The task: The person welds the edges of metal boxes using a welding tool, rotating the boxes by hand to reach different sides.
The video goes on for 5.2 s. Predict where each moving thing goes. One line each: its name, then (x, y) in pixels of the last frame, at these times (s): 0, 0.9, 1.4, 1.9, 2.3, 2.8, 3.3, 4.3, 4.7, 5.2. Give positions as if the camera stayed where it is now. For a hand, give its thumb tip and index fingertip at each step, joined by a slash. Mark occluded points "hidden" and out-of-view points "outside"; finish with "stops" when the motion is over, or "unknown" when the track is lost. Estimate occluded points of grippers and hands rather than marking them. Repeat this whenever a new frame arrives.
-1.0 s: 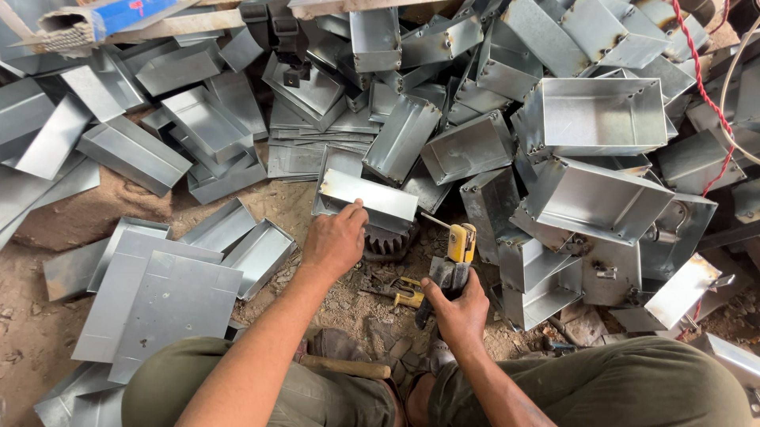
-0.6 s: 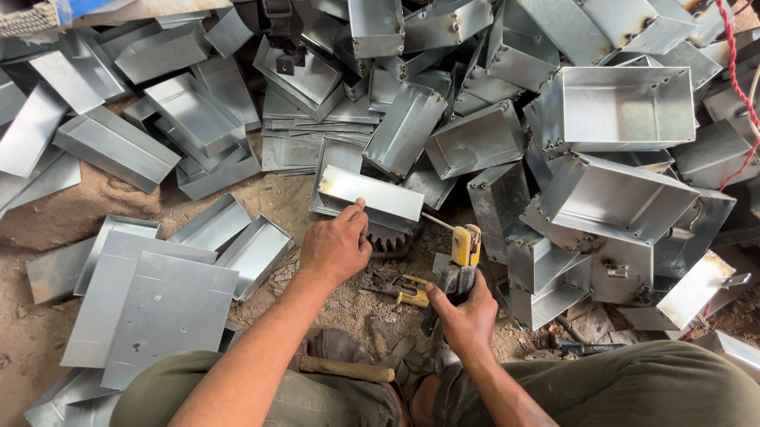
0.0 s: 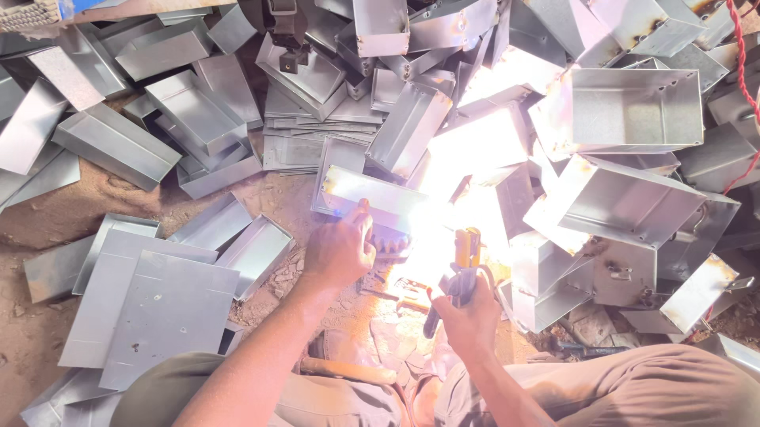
yellow and black welding electrode holder: (463, 270) (461, 269) (475, 262) (470, 262) (464, 265) (466, 265) (474, 256) (471, 261) stops
left hand: (362, 247)/(361, 237) (364, 245)/(360, 235) (366, 245)/(362, 234) (435, 315)/(414, 284) (437, 330)/(421, 324) (440, 328)/(425, 319) (443, 318)/(429, 310) (444, 321)/(437, 296) (446, 324)/(432, 316) (446, 333)/(427, 329)
right hand: (434, 289)/(453, 286) (431, 287)/(452, 282) (446, 279)/(465, 276) (442, 276)/(455, 271) (435, 282)/(452, 272) (436, 283)/(453, 276) (449, 274)/(460, 260) (448, 279)/(457, 267) (454, 275)/(458, 265) (449, 280)/(461, 271)

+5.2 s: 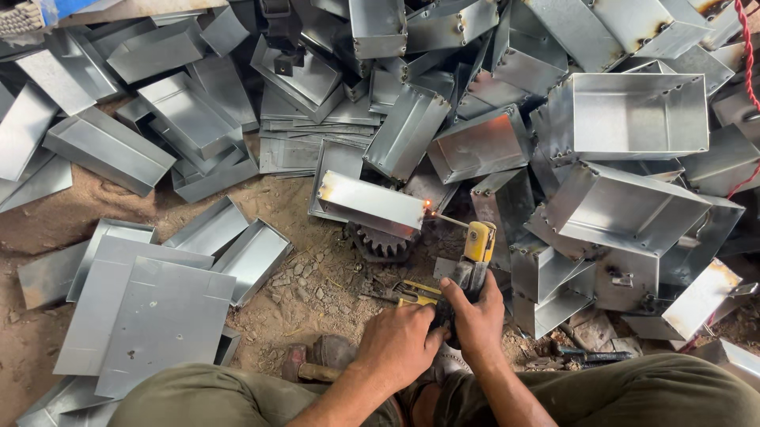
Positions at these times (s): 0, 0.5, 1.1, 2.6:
yellow and black welding electrode holder: (473, 264) (469, 270) (469, 271) (447, 280)
left hand: (443, 335)/(424, 330) (444, 346)/(424, 339) (447, 346)/(427, 329) (438, 399)/(421, 389)
right hand: (446, 281)/(458, 272) (444, 286)/(455, 280) (446, 293)/(455, 276) (433, 296)/(448, 273)

